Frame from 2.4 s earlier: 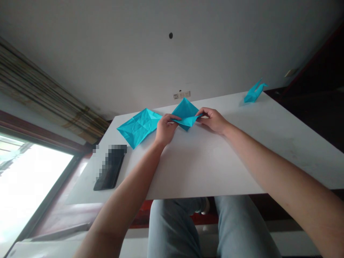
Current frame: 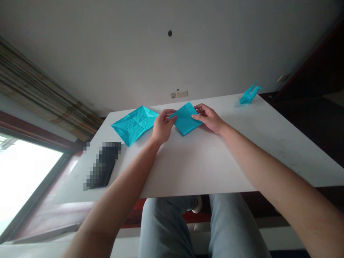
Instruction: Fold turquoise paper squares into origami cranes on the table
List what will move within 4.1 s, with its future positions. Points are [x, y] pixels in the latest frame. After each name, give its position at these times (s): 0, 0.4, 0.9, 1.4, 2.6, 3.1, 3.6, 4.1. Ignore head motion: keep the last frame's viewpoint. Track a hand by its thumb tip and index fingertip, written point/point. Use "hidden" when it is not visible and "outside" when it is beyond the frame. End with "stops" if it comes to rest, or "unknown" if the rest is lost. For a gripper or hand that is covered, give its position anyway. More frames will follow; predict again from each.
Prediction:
left hand: [179, 116]/[175, 113] [183, 120]/[179, 118] [175, 121]/[179, 117] [174, 113]/[173, 114] [175, 112]/[171, 111] [178, 114]/[174, 113] [186, 123]/[175, 111] [186, 121]/[179, 114]
right hand: [190, 117]/[192, 112] [190, 116]/[192, 114] [189, 121]/[191, 117] [192, 113]/[193, 115] [192, 113]/[191, 111] [189, 118]/[186, 118] [192, 115]/[193, 108] [192, 118]/[194, 107]

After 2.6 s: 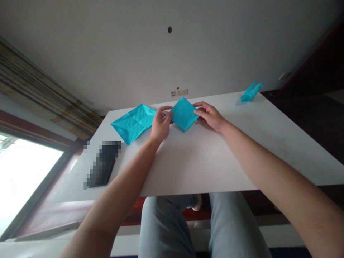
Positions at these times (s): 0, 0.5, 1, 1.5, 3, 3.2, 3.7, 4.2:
partly folded turquoise origami paper: [184, 115] [187, 121] [189, 114] [189, 116] [188, 126] [188, 127] [191, 127] [185, 125]
left hand: [175, 110]/[171, 109] [178, 112]/[174, 111] [186, 121]/[175, 109] [186, 119]/[179, 112] unknown
right hand: [192, 111]/[191, 109] [190, 117]/[186, 116] [192, 113]/[193, 106] [192, 116]/[194, 105] [192, 119]/[191, 119] [189, 118]/[194, 115] [190, 111]/[190, 112] [189, 118]/[188, 114]

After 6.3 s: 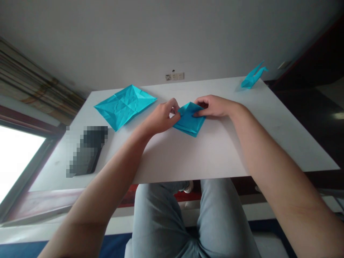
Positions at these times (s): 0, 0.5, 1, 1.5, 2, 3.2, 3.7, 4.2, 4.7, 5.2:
partly folded turquoise origami paper: [191, 119] [187, 119] [184, 115] [184, 113] [183, 114] [186, 113] [190, 119] [190, 122] [189, 124] [189, 125]
left hand: [178, 116]/[178, 113] [179, 115]/[176, 112] [172, 108]/[167, 103] [174, 113]/[183, 98] [174, 109]/[174, 94] [178, 121]/[185, 101] [182, 119]/[190, 111] [184, 124]/[186, 113] [184, 118]/[189, 113] [190, 131]/[190, 111]
right hand: [193, 117]/[192, 113] [187, 115]/[191, 112] [189, 126]/[183, 99] [188, 123]/[179, 100] [190, 124]/[180, 108] [189, 117]/[182, 97] [197, 95]/[194, 81] [194, 108]/[190, 99] [192, 114]/[189, 105] [192, 119]/[187, 103]

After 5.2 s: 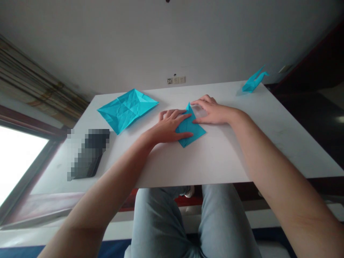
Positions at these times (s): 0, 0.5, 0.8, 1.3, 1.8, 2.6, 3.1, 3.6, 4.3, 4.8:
partly folded turquoise origami paper: [191, 128] [191, 133] [195, 137] [197, 139] [202, 140] [197, 133] [195, 131] [193, 129] [194, 130] [196, 122]
left hand: [192, 135]/[191, 115] [192, 144]/[194, 118] [192, 152]/[195, 118] [199, 142]/[197, 122] [195, 140]/[198, 124] [189, 133]/[193, 119] [188, 127]/[189, 115] [194, 129]/[188, 113] [194, 147]/[191, 110] [193, 136]/[197, 124]
right hand: [193, 123]/[189, 106] [195, 114]/[194, 107] [195, 110]/[193, 107] [197, 116]/[193, 109] [198, 117]/[190, 108] [196, 116]/[194, 112] [193, 119]/[187, 110] [192, 120]/[186, 111] [189, 117]/[185, 104] [193, 111]/[191, 101]

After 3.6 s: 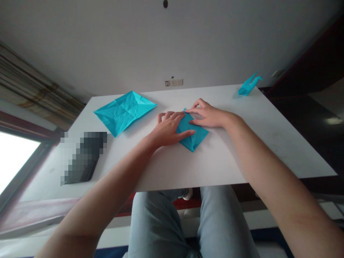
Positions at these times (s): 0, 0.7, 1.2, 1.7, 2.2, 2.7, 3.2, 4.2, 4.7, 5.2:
partly folded turquoise origami paper: [191, 131] [192, 132] [194, 124] [189, 120] [182, 109] [182, 120] [187, 121] [187, 122] [187, 121] [189, 115]
left hand: [192, 131]/[186, 115] [192, 149]/[189, 113] [191, 138]/[195, 126] [189, 136]/[184, 112] [188, 118]/[179, 106] [169, 111]/[177, 107] [180, 124]/[184, 118] [183, 126]/[177, 115] [180, 124]/[174, 114] [182, 124]/[184, 121]
right hand: [190, 123]/[184, 113] [187, 119]/[182, 106] [191, 113]/[189, 104] [190, 116]/[196, 116] [183, 112]/[189, 106] [189, 117]/[186, 117] [193, 114]/[191, 107] [190, 125]/[190, 115] [192, 128]/[193, 123] [191, 121]/[195, 121]

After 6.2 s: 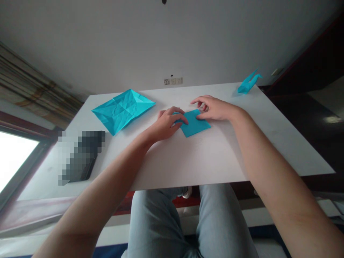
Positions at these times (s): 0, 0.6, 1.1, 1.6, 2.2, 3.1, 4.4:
partly folded turquoise origami paper: [193, 123] [186, 120] [183, 120] [182, 119] [184, 117] [184, 117] [183, 120]
left hand: [180, 122]/[186, 124] [177, 119]/[187, 120] [184, 126]/[184, 115] [183, 126]/[172, 115] [182, 118]/[175, 115] [180, 123]/[177, 119] [179, 120]/[177, 112]
right hand: [196, 119]/[190, 107] [191, 117]/[192, 110] [190, 127]/[188, 119] [188, 135]/[185, 119] [188, 128]/[187, 117] [187, 126]/[184, 117] [185, 121]/[186, 112]

